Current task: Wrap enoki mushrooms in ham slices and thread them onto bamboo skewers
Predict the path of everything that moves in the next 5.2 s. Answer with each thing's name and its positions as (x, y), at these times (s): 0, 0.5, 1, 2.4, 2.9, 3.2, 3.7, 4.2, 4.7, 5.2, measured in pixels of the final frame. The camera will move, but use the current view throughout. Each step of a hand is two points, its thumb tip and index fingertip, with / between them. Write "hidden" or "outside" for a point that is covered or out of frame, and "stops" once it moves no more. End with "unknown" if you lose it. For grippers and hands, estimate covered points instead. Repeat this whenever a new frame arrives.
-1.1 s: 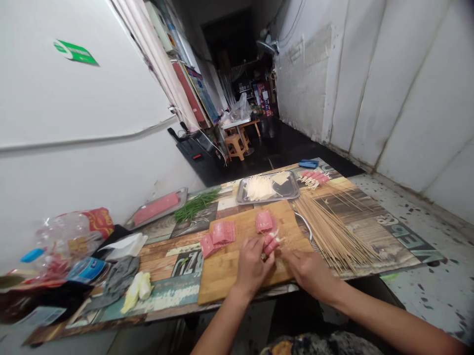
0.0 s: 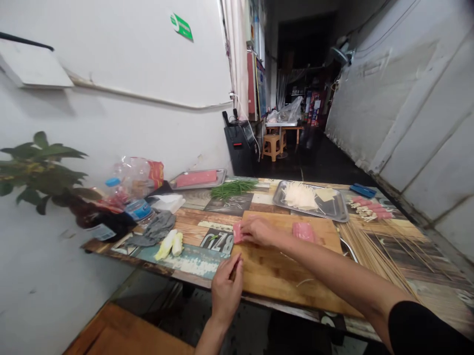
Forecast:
pink ham slice: (238, 233) (240, 227) (270, 259) (273, 264) stops
small bunch of enoki mushrooms: hidden hidden hidden hidden (312, 179) (325, 177) (331, 203) (335, 220) (319, 240) (305, 242)
left hand: (240, 262)/(242, 253) (241, 264)/(245, 256) (252, 268)/(257, 255) (284, 216)/(290, 211) (298, 205)/(300, 206) (300, 183)/(303, 182) (334, 202)/(334, 205) (341, 228)/(331, 231) (330, 244)/(327, 247) (308, 247)/(311, 241)
right hand: (240, 238)/(246, 238) (243, 212)/(242, 217) (277, 272)/(279, 271) (297, 197)/(296, 199) (317, 169)/(314, 173) (328, 158)/(327, 161) (339, 180)/(342, 183) (347, 211)/(343, 207) (328, 252)/(329, 251) (316, 242)/(312, 242)

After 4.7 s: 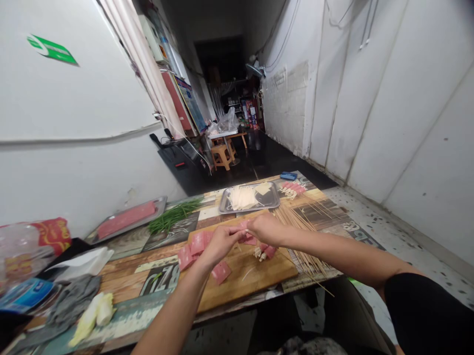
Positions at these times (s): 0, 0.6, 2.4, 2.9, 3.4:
small bunch of enoki mushrooms: (243, 232) (225, 240) (217, 269) (220, 267) hidden
left hand: (247, 231)/(250, 234) (229, 242)/(233, 236) (216, 276)/(222, 269) (218, 272)/(224, 267) (218, 270)/(222, 266)
right hand: (253, 238)/(254, 237) (227, 236)/(233, 236) unknown

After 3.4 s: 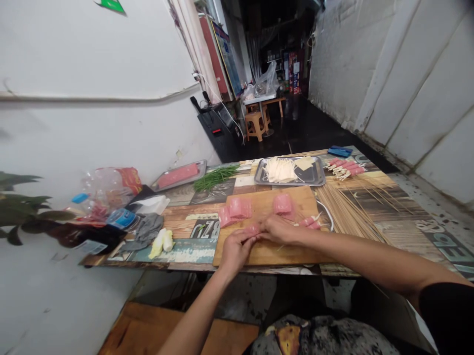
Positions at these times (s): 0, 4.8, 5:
pink ham slice: (252, 232) (243, 219) (247, 221)
left hand: (255, 237)/(259, 235) (251, 227)/(253, 222) (253, 226)/(256, 220)
right hand: (255, 238)/(256, 240) (253, 217)/(257, 220) (273, 220)/(274, 221)

